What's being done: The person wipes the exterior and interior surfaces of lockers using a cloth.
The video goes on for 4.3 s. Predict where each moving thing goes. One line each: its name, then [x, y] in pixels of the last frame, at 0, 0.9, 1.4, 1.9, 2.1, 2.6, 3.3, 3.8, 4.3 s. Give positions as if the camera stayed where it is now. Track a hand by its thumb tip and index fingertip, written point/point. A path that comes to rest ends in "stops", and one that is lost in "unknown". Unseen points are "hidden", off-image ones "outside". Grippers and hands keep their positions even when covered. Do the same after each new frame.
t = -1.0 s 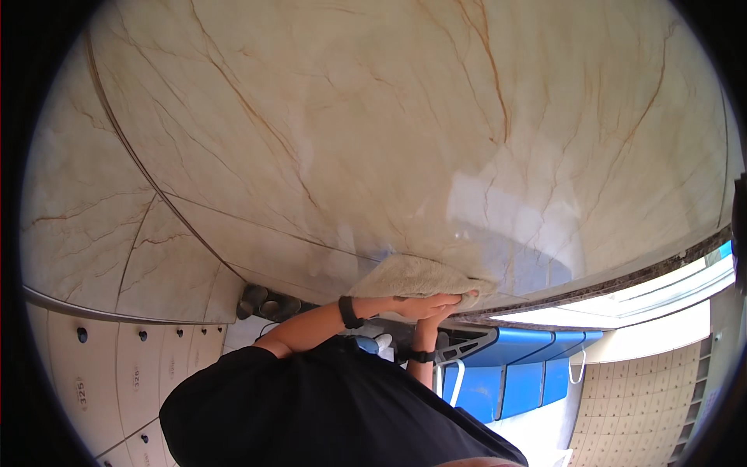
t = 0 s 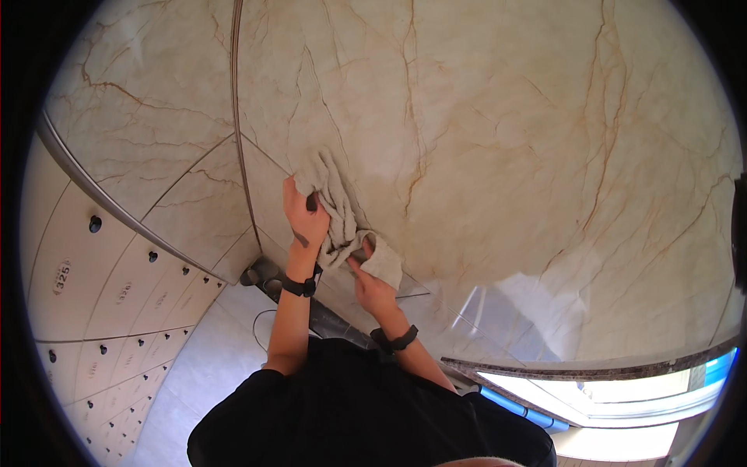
beige cleaning cloth: [344, 219] [406, 251] [373, 238] [439, 277] [424, 271] [442, 286] [385, 244] [396, 247] [404, 244]
left hand: [313, 187]/[313, 167] [385, 233]/[399, 217] [359, 205]/[338, 171] [428, 274]/[438, 274] [422, 271]/[432, 268] [447, 290]/[452, 267] [385, 250]/[385, 208] [399, 230]/[395, 196] [407, 252]/[417, 230]
right hand: [362, 275]/[352, 259] [422, 308]/[449, 293] [415, 325]/[439, 308] [501, 323]/[532, 326] [424, 301]/[445, 289] [484, 348]/[505, 338] [415, 291]/[423, 272] [481, 341]/[505, 327] [399, 272]/[425, 256]

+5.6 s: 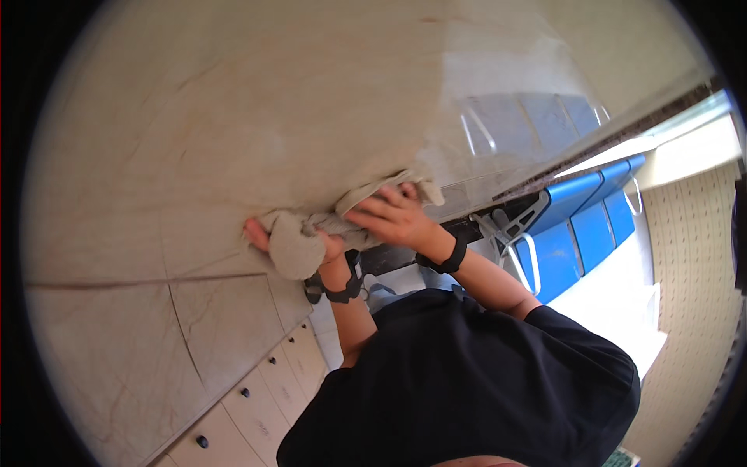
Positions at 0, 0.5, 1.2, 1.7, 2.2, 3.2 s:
beige cleaning cloth: [321, 228] [396, 196] [577, 146] [556, 169] [522, 215] [567, 326]
left hand: [307, 220]/[266, 215] [347, 200]/[316, 197] [562, 180]/[561, 155] [556, 171]/[541, 144] [511, 227]/[509, 205] [562, 321]/[560, 317]
right hand: [369, 214]/[351, 206] [451, 183]/[443, 171] [603, 135]/[612, 126] [566, 165]/[571, 155] [538, 224]/[541, 203] [574, 332]/[574, 323]

